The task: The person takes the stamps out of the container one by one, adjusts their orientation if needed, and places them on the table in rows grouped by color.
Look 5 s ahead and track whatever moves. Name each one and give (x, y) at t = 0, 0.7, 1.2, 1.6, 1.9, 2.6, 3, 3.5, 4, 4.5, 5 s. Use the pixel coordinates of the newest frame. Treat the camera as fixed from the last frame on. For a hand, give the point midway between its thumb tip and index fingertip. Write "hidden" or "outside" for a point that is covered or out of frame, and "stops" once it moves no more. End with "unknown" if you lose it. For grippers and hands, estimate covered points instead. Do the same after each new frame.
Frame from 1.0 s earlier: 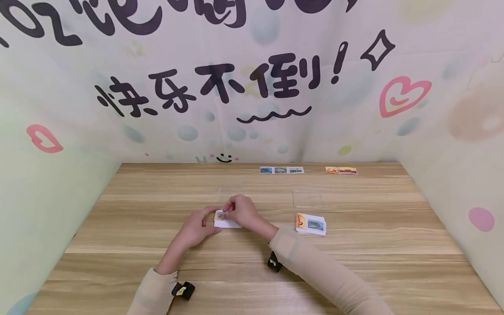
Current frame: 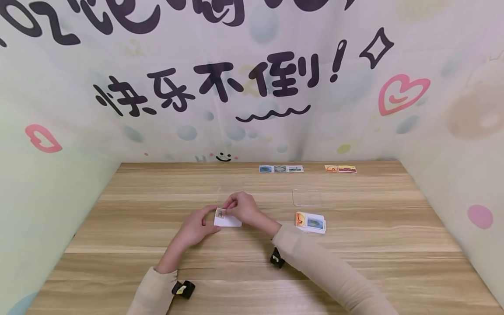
small beige stamp: (222, 214) (224, 213) (226, 212) (227, 211) (228, 210) (231, 209) (234, 206) (237, 205) (240, 202) (241, 201) (244, 199)
right hand: (224, 212) (224, 210) (227, 208) (229, 208) (230, 207) (232, 205) (236, 203) (238, 201) (241, 199) (243, 198) (245, 196)

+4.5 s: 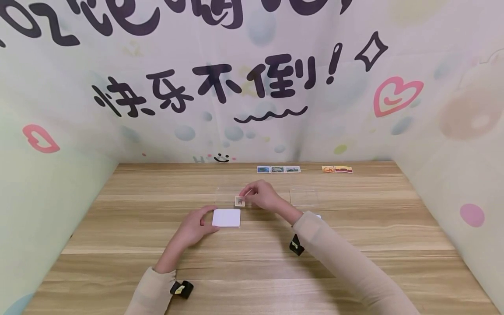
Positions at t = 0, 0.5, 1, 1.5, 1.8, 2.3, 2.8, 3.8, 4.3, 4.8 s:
small beige stamp: (239, 201) (242, 199) (244, 197) (248, 195) (250, 193) (253, 192) (257, 190) (264, 186) (267, 184) (273, 180)
right hand: (241, 198) (243, 196) (246, 194) (250, 191) (252, 190) (255, 188) (258, 186) (265, 182) (268, 181) (274, 177)

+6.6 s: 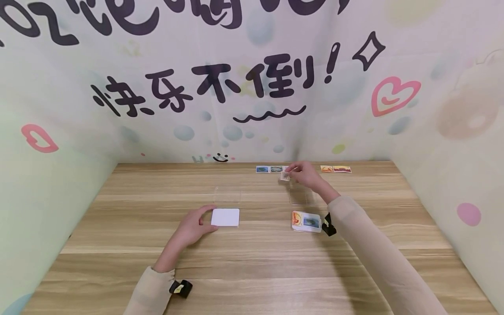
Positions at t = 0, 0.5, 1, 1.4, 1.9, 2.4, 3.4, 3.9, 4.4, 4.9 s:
small beige stamp: (284, 177) (288, 176) (292, 175) (297, 174) (301, 173) (305, 173) (314, 171) (316, 170) stops
right hand: (287, 173) (290, 172) (294, 172) (298, 171) (303, 170) (308, 169) (315, 168) stops

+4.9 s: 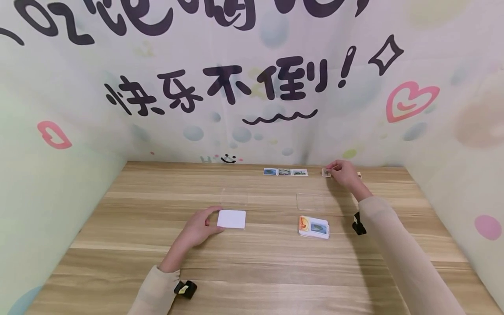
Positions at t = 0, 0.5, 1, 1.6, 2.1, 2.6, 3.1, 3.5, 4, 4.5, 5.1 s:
left hand: (222, 219) (222, 219) (222, 219) (222, 219) (222, 219) (222, 218) (222, 219) (221, 218) (219, 217) (224, 216) (235, 216)
right hand: (326, 170) (327, 170) (327, 169) (326, 170) (326, 170) (326, 169) (325, 168) (324, 170) (326, 173) (326, 177) (328, 183)

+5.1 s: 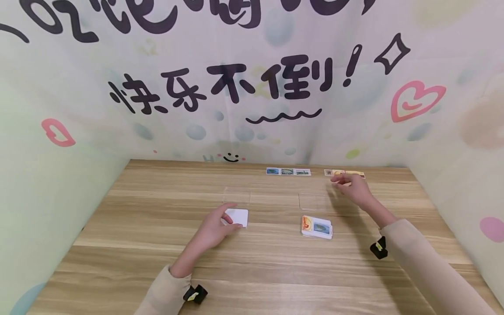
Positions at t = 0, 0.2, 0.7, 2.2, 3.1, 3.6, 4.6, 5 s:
left hand: (238, 215) (240, 216) (246, 217) (265, 221) (277, 223) (283, 225) (294, 224) (297, 223)
right hand: (332, 183) (332, 184) (334, 188) (338, 202) (338, 210) (334, 216) (333, 223) (332, 225)

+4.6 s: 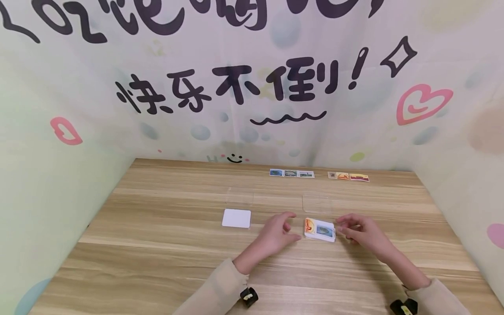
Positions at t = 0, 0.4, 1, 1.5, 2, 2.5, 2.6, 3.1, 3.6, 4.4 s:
left hand: (297, 226) (300, 225) (303, 226) (305, 227) stops

